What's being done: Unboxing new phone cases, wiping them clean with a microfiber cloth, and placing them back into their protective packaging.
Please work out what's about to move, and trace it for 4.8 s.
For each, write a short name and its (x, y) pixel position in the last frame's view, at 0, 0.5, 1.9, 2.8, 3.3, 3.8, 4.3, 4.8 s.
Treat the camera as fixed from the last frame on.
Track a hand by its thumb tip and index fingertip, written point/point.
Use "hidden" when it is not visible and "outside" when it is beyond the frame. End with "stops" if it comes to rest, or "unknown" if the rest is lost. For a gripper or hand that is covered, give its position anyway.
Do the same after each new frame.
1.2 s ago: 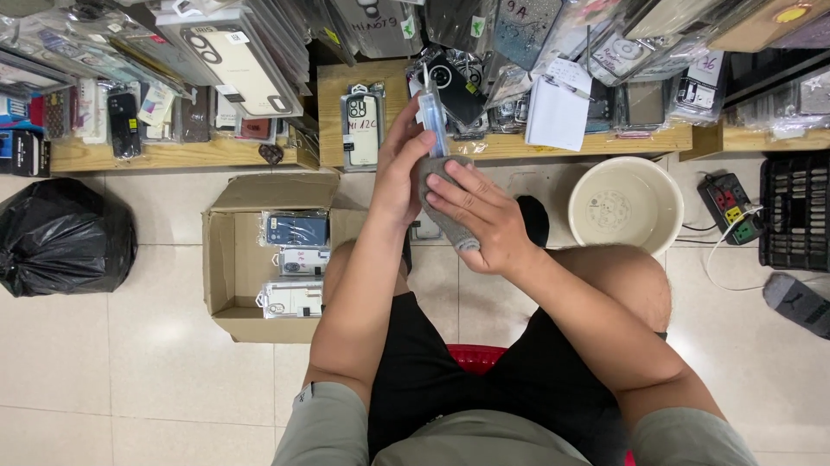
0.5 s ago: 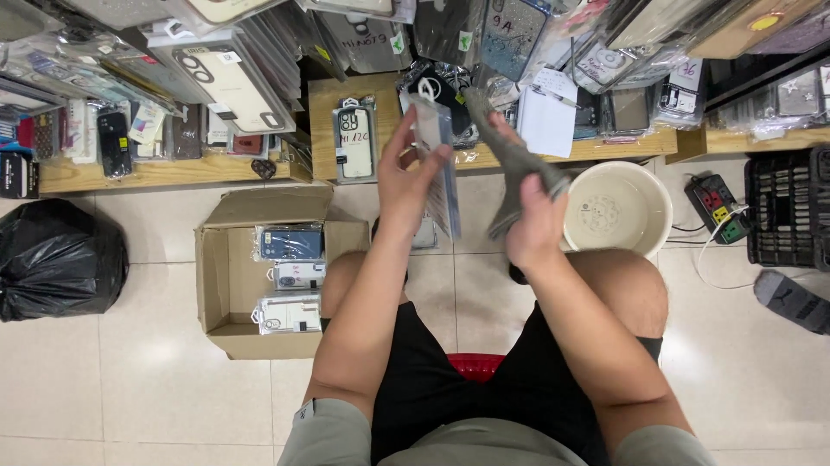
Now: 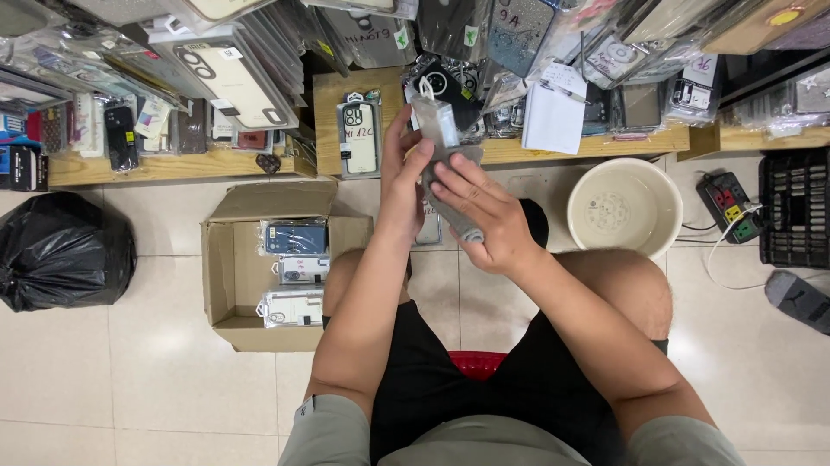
phone case in clear plastic packaging: (437, 140) (381, 150) (458, 222) (377, 150) (401, 161) stops
gray microfiber cloth: (451, 197) (436, 240) (464, 170) (481, 208) (447, 195) (445, 206) (458, 198) (447, 210)
left hand: (429, 138)/(405, 105) (335, 115)/(357, 108) (421, 148)/(471, 141) (302, 132)/(365, 106) (353, 142)/(375, 125) (342, 149)/(379, 130) (343, 149)/(377, 139) (342, 149)/(369, 130)
right hand: (449, 226)/(431, 186) (467, 286)/(419, 243) (447, 219)/(436, 164) (510, 202)/(497, 187) (433, 256)/(424, 208) (449, 267)/(423, 218) (448, 258)/(441, 198) (431, 261)/(418, 212)

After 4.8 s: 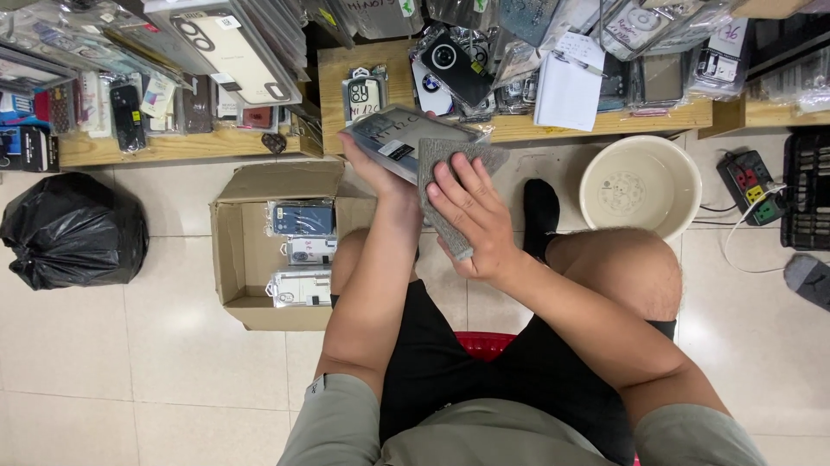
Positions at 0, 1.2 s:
left hand: (347, 125)/(375, 107) (346, 142)/(385, 115)

